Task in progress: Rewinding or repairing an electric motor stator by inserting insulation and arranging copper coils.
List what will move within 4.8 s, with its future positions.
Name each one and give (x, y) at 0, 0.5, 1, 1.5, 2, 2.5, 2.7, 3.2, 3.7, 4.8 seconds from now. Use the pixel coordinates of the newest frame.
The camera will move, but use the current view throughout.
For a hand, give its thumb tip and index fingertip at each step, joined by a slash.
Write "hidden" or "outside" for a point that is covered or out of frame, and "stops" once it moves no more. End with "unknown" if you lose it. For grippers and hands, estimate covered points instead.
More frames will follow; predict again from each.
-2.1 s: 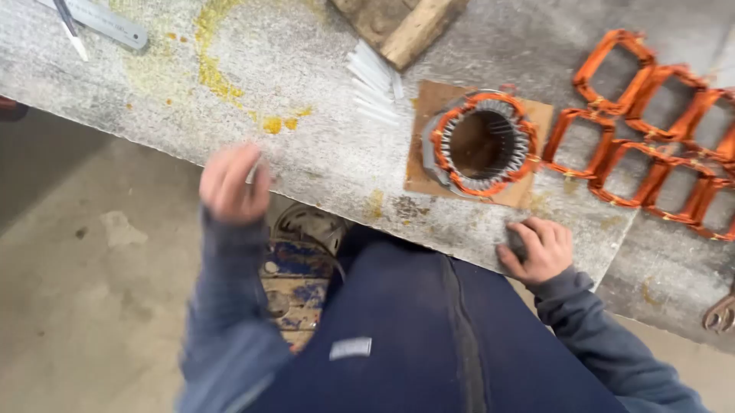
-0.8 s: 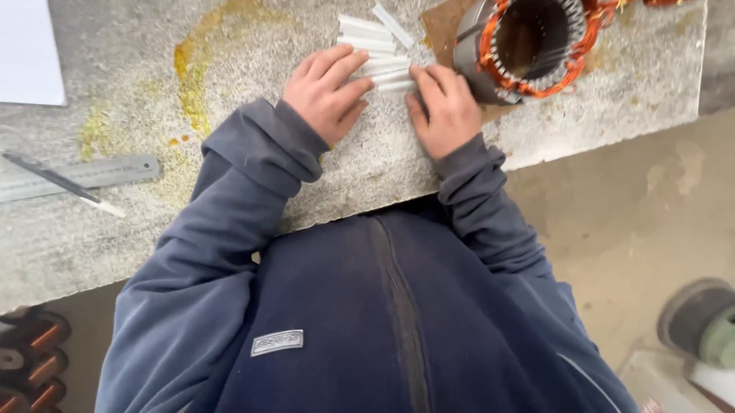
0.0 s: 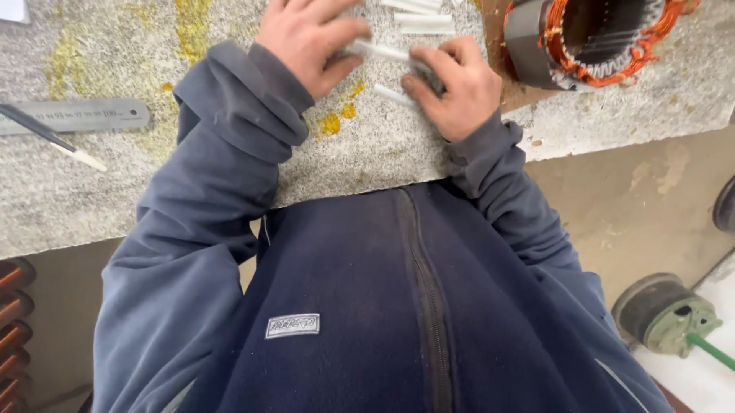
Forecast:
left hand: (351, 57)/(353, 41) (366, 69)/(373, 48) (329, 82)/(330, 71) (284, 63)/(287, 53) (348, 108)/(359, 87) (346, 123)/(354, 86) (349, 137)/(358, 99) (328, 124)/(333, 82) (320, 116)/(325, 101) (315, 114)/(316, 97)
right hand: (406, 80)/(418, 52) (433, 115)/(441, 107) (397, 119)/(409, 87) (352, 104)/(357, 82) (402, 87)/(404, 63) (424, 67)/(423, 45) (445, 69)/(449, 49) (350, 109)/(352, 94) (456, 48)/(472, 14) (426, 47)/(442, 45)

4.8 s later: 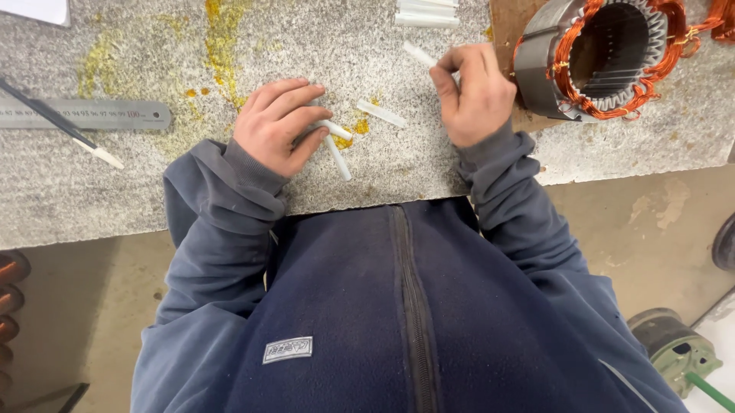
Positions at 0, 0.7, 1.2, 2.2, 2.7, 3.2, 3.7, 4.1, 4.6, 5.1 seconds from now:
bunch of white insulation strips: (427, 13) (427, 13) (313, 113) (289, 129) (275, 116) (287, 125) (283, 139) (276, 141) (291, 142) (291, 141)
white insulation strip: hidden hidden hidden hidden (421, 37) (421, 37) (407, 32) (397, 33) (397, 37) (397, 43)
left hand: (323, 129)/(324, 112) (338, 140)/(338, 95) (383, 155)/(375, 100) (338, 148)/(329, 104) (363, 117)/(360, 87) (321, 108)/(319, 90) (323, 118)/(322, 103) stops
right hand: (433, 65)/(449, 63) (406, 99)/(400, 82) (415, 99)/(416, 86) (430, 45)/(431, 25) (418, 75)/(423, 66) (354, 132)/(356, 105) (425, 48)/(429, 36) (422, 45)/(428, 39) (419, 23)/outside (420, 31)/(428, 24)

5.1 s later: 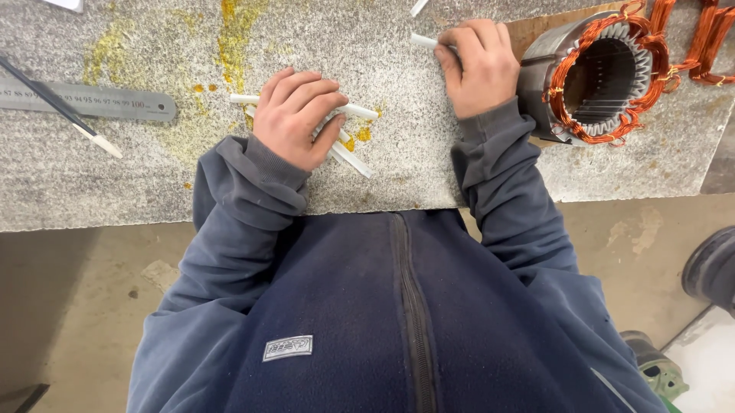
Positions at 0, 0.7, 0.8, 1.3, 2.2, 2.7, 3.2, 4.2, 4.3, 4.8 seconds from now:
bunch of white insulation strips: (319, 126) (319, 124) (319, 125) (316, 125) (319, 125) (325, 126) (342, 119) (330, 87) (324, 80) (305, 93)
white insulation strip: (432, 44) (410, 50) (410, 50) (410, 50) (410, 50) (376, 49) hidden hidden hidden hidden
white insulation strip: (419, 7) (421, 1) outside (406, 19) (393, 71) hidden hidden hidden hidden hidden
left hand: (339, 114)/(341, 98) (338, 113)/(338, 98) (338, 113)/(338, 97) (336, 111)/(337, 96) (331, 108)/(332, 95) (339, 165)/(294, 90) (355, 158)/(324, 77) (295, 95)/(288, 65) (287, 92)/(273, 37) (316, 82)/(281, 9)
right hand: (439, 46)/(446, 40) (436, 4)/outside (433, 10)/(439, 5) (424, 19)/(436, 19) (393, 84)/(400, 73) (411, 52)/(406, 34) (390, 97)/(387, 81) (327, 156)/(349, 46) (318, 156)/(334, 41) (292, 132)/(290, 30)

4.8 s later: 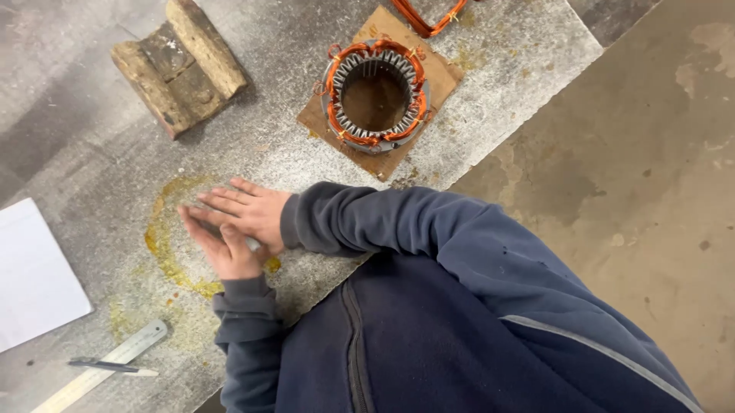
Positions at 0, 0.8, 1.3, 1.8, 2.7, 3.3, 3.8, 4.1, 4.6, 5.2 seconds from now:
bunch of white insulation strips: (239, 235) (221, 235) (251, 191) (230, 188) (211, 199) (208, 187) (210, 184) (206, 186) (213, 193) (203, 195)
left hand: (228, 229)/(184, 209) (190, 245)/(164, 232) (272, 180)/(235, 152) (261, 189)/(250, 179) (257, 202)/(219, 166) (245, 189)/(201, 158) (244, 186)/(206, 160) (248, 184)/(208, 164) (257, 183)/(223, 169) (245, 196)/(214, 164)
right hand: (261, 259)/(196, 215) (246, 259)/(199, 231) (267, 187)/(250, 148) (386, 201)/(387, 192) (386, 195)/(391, 194) (387, 188)/(392, 186) (383, 185)/(388, 183) (384, 181)/(391, 178) (387, 173)/(392, 169) (388, 173)/(393, 170)

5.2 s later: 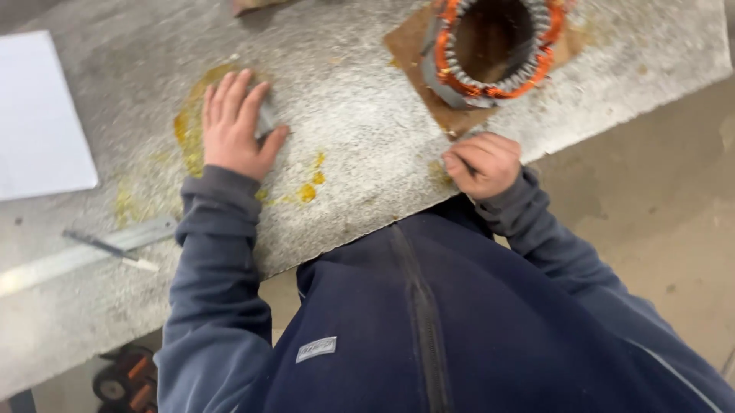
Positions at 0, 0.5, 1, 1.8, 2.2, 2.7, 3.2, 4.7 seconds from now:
stator with copper windings: (491, 48) (491, 48) (478, 45) (387, 151) (365, 173) (370, 174) (368, 166) (357, 147)
brown square board: (473, 55) (473, 55) (473, 55) (396, 130) (392, 146) stops
left hand: (289, 130)/(267, 85) (308, 149)/(270, 88) (433, 65)/(420, 1) (332, 185)/(342, 115) (367, 141)/(352, 91) (385, 141)/(369, 127) (381, 130)/(370, 123) (366, 207)/(357, 190)
right hand: (446, 154)/(452, 153) (536, 135)/(536, 127) (554, 37)/outside (483, 150)/(449, 103) (405, 139)/(397, 104) (394, 140)/(392, 118) (399, 131)/(391, 109) (417, 169)/(410, 164)

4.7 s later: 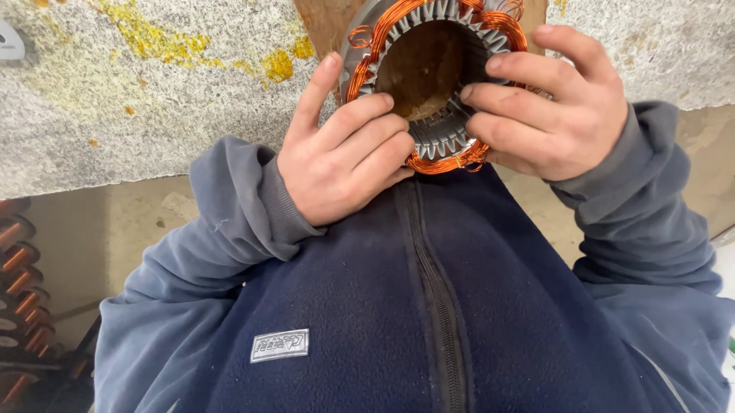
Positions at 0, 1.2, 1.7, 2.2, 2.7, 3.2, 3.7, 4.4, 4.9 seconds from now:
stator with copper windings: (434, 80) (441, 88) (455, 92) (465, 95) (459, 102) (462, 100) (454, 97) (458, 107) (459, 107)
left hand: (398, 161)/(398, 138) (368, 146)/(382, 134) (372, 151)/(389, 135) (369, 122)/(403, 102) (385, 153)/(398, 11) (422, 162)/(391, 51) (390, 168)/(355, 66) (400, 163)/(376, 55) (403, 161)/(380, 52)
right hand: (483, 130)/(481, 122) (412, 174)/(429, 142) (416, 169)/(430, 147) (420, 166)/(433, 146) (446, 198)/(576, 110) (489, 141)/(564, 41) (588, 185)/(585, 49) (539, 119)/(533, 87) (515, 92)/(533, 79)

